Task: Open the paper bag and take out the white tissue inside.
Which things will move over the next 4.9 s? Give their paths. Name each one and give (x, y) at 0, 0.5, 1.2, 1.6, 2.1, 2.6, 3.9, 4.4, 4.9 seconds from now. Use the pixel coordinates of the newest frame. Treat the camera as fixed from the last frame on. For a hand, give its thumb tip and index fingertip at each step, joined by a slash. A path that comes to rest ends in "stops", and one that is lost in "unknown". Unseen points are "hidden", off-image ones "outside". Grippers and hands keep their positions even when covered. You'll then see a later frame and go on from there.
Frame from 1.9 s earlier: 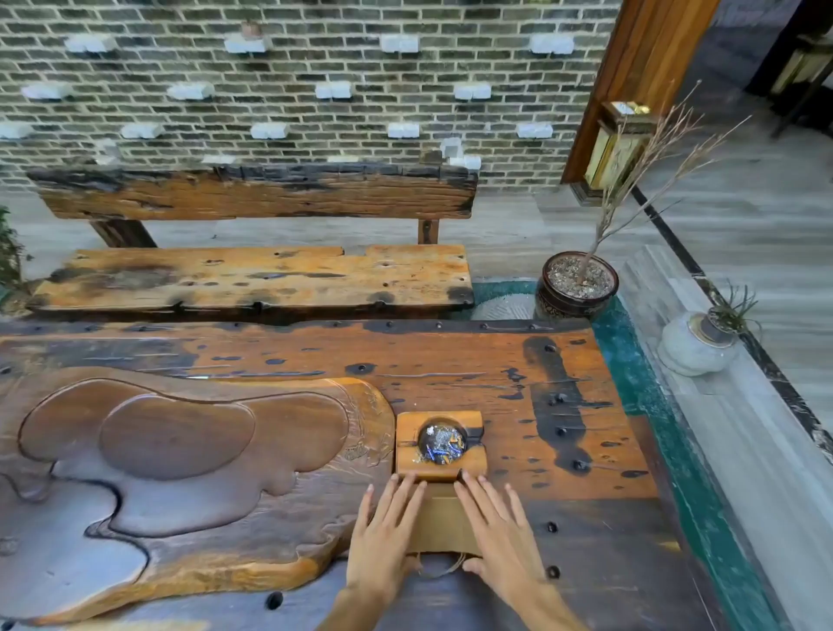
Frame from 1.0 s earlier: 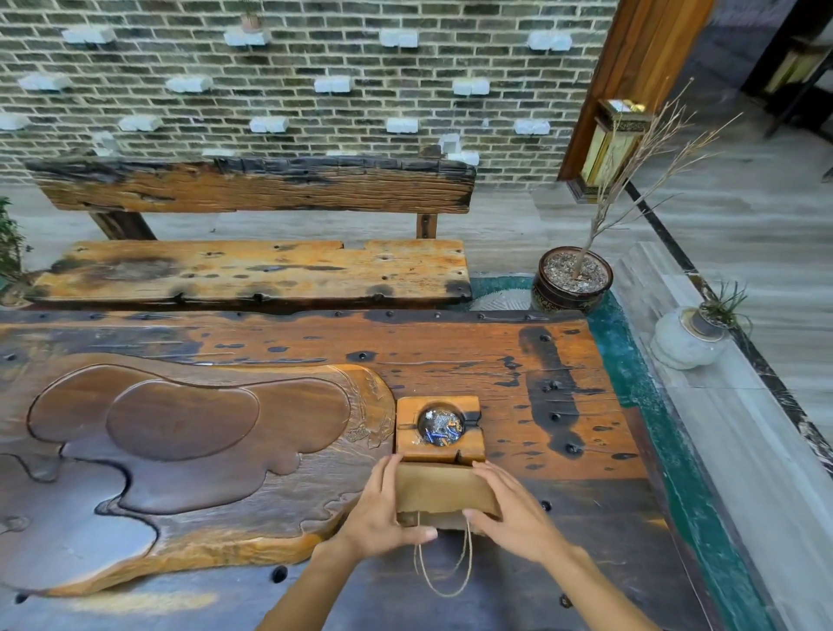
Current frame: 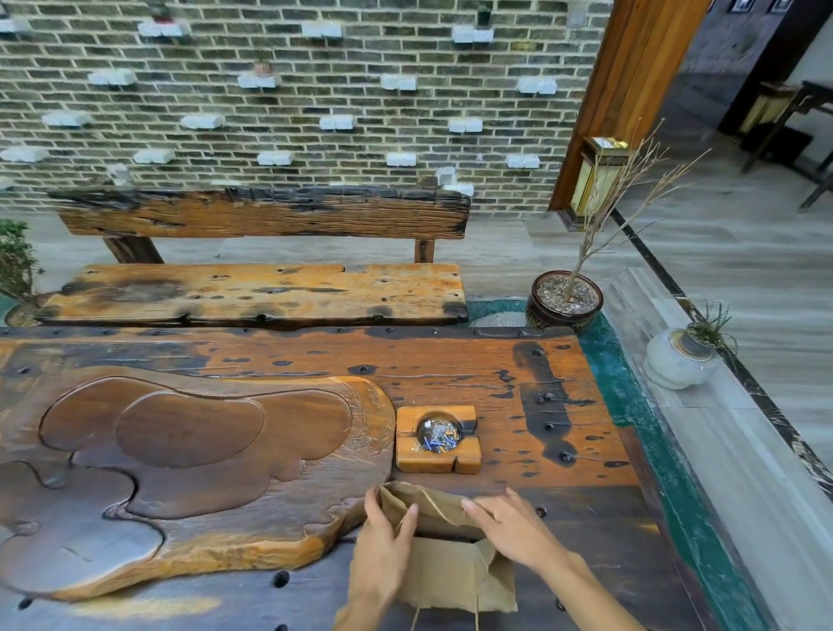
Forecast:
brown paper bag: (450, 553) (449, 564) (445, 566) (455, 554) (463, 545) (453, 532) (458, 533) (462, 538) (461, 528)
white tissue: hidden (437, 541) (437, 541) (437, 541) (437, 541) (436, 528) (427, 519) (459, 541) (460, 538)
left hand: (415, 501)/(376, 484) (370, 507)/(375, 502) (373, 514)/(375, 498) (379, 513)/(383, 503) (381, 507)/(388, 498) (385, 509)/(391, 517) (394, 517)/(393, 537) (381, 508)/(386, 518) (394, 502)/(396, 499)
right hand: (464, 499)/(475, 536) (473, 502)/(477, 478) (468, 540)/(451, 507) (487, 558)/(483, 533) (490, 565)/(469, 517) (497, 556)/(479, 539) (485, 533)/(476, 522) (512, 545)/(506, 541) (500, 521)/(496, 511)

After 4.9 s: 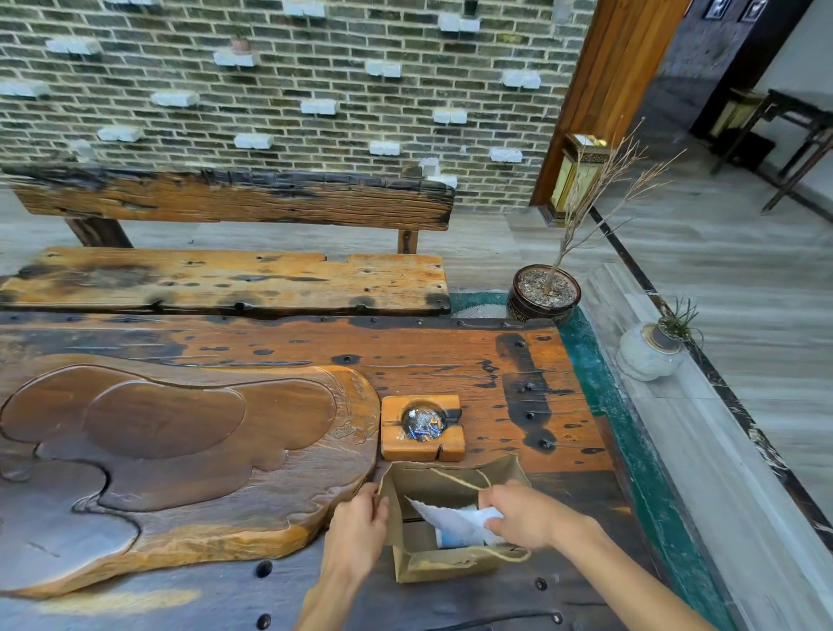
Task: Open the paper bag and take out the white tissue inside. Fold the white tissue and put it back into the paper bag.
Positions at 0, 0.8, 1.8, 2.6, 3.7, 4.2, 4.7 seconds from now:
brown paper bag: (453, 524) (480, 579) stops
white tissue: (459, 524) (495, 514) (490, 451) (493, 463) (470, 459) (477, 444) (466, 438)
left hand: (382, 505)/(383, 503) (488, 470)/(464, 490) (450, 403)/(458, 399) (422, 416)/(435, 412) (399, 389)/(414, 373) (424, 388)/(437, 410) (404, 380)/(426, 392)
right hand: (486, 521)/(482, 512) (484, 433)/(482, 437) (467, 417)/(462, 400) (506, 412)/(493, 399) (488, 403)/(477, 412) (485, 393)/(475, 403) (477, 381)/(463, 394)

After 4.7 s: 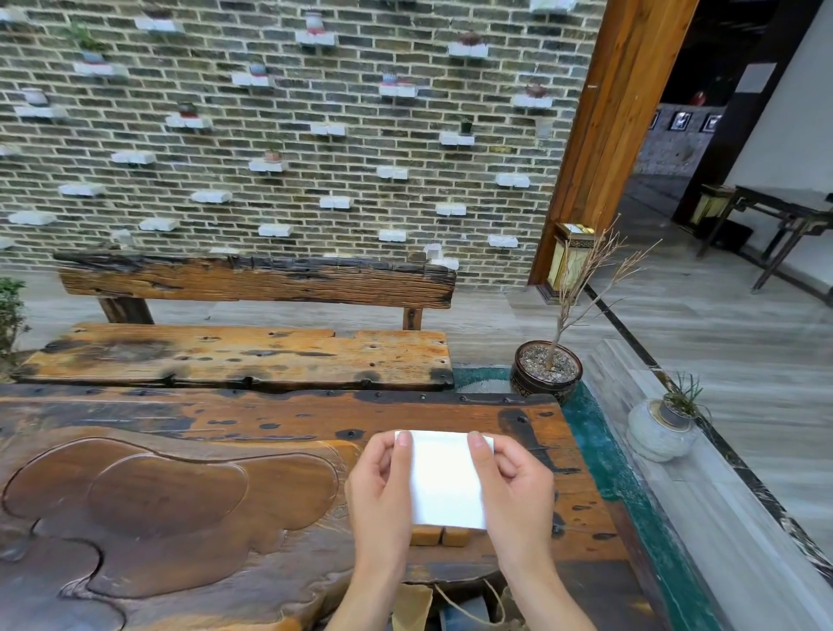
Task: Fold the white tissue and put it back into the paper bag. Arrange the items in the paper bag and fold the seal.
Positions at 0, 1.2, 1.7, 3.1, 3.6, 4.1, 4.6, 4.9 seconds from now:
brown paper bag: (456, 608) (456, 608) (456, 608) (475, 621) (465, 617) (456, 609) (449, 603) (446, 601)
white tissue: (445, 479) (454, 479) (448, 475) (559, 577) (543, 593) (469, 586) (433, 590) (428, 601)
left hand: (403, 435)/(424, 447) (441, 430)/(459, 450) (419, 428)/(440, 460) (450, 627)/(424, 625) outside/(422, 572) outside/(408, 569) outside/(406, 564) outside/(398, 558)
right hand: (471, 436)/(459, 449) (472, 430)/(458, 460) (470, 422)/(451, 450) (558, 557)/(534, 557) (529, 574)/(519, 579) (472, 596)/(455, 577) (426, 586)/(430, 598) (420, 599)/(422, 610)

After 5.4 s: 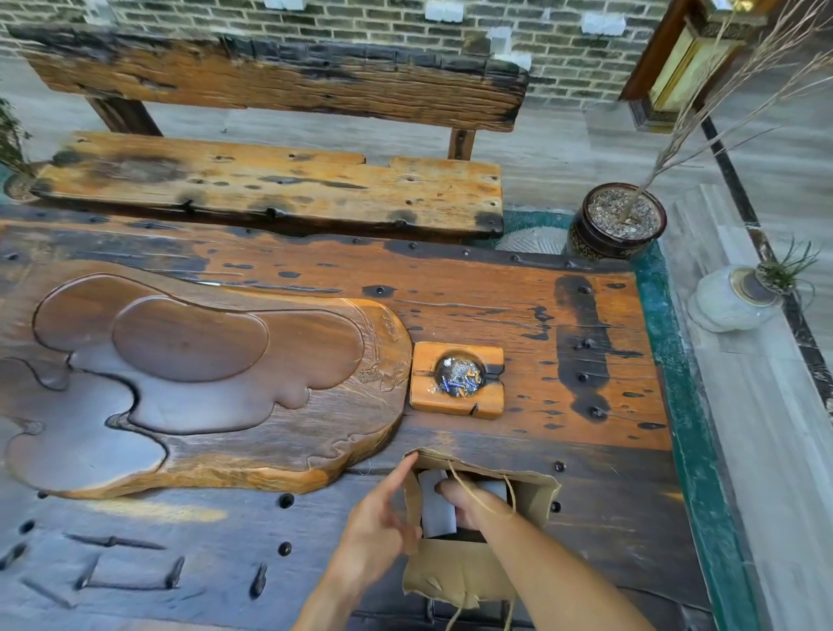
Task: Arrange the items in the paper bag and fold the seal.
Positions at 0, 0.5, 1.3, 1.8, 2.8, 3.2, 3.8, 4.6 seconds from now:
brown paper bag: (469, 536) (465, 534) (466, 528) (477, 527) (487, 536) (491, 537) (495, 528) (493, 525)
blue and white paper cup: (492, 492) (492, 492) (492, 492) (477, 499) (475, 508) (476, 518) (493, 503) (495, 509)
right hand: (432, 485)/(430, 493) (426, 489)/(421, 484) (432, 486)/(438, 483) (485, 495)/(493, 494) (484, 501)/(492, 513) (494, 530)/(496, 516) (520, 496)/(510, 497) (484, 493)/(509, 485)

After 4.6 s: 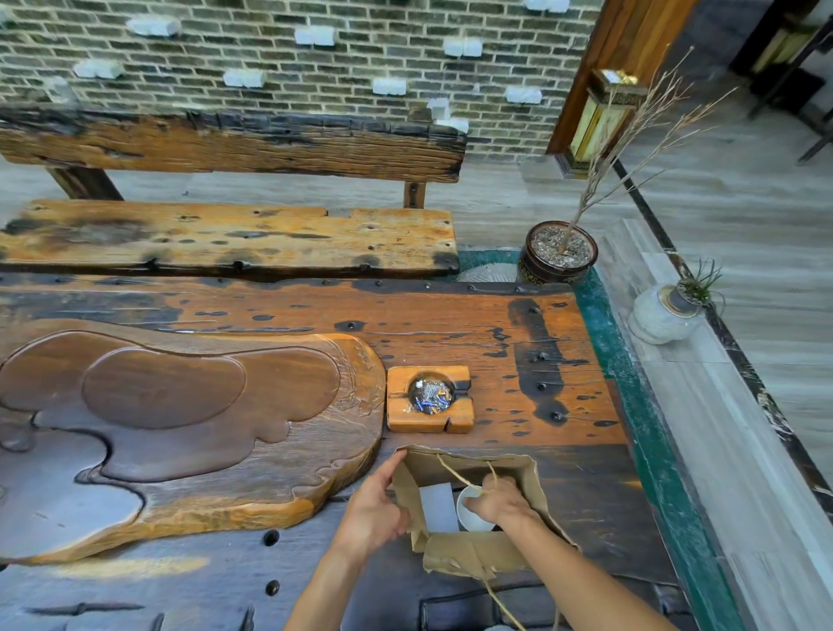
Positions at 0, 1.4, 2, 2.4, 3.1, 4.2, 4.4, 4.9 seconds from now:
left hand: (398, 526)/(408, 456) (396, 450)/(419, 480) (421, 529)/(426, 508) (423, 524)/(430, 508) (457, 501)/(456, 495) (436, 515)/(422, 529) (436, 526)/(442, 514) (435, 506)/(433, 516)
right hand: (464, 494)/(486, 487) (545, 445)/(535, 482) (530, 524)/(522, 498) (522, 510)/(518, 493) (473, 505)/(497, 516) (505, 508)/(510, 512) (520, 529)/(514, 506) (524, 500)/(533, 504)

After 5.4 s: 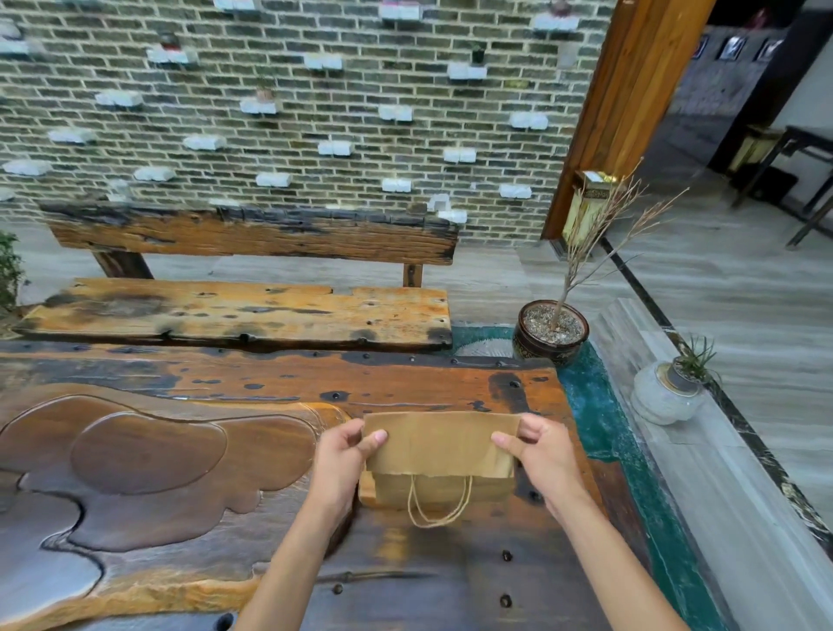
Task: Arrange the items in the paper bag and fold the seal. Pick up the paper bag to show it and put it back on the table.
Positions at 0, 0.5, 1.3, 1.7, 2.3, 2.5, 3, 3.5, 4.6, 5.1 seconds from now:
brown paper bag: (440, 458) (444, 346) (305, 302) outside hidden hidden hidden hidden outside outside
left hand: (385, 438)/(377, 453) (362, 292)/(370, 296) (107, 215)/(107, 193) unknown
right hand: (493, 444)/(491, 428) (529, 309)/(554, 317) (442, 188)/(437, 145) outside unknown

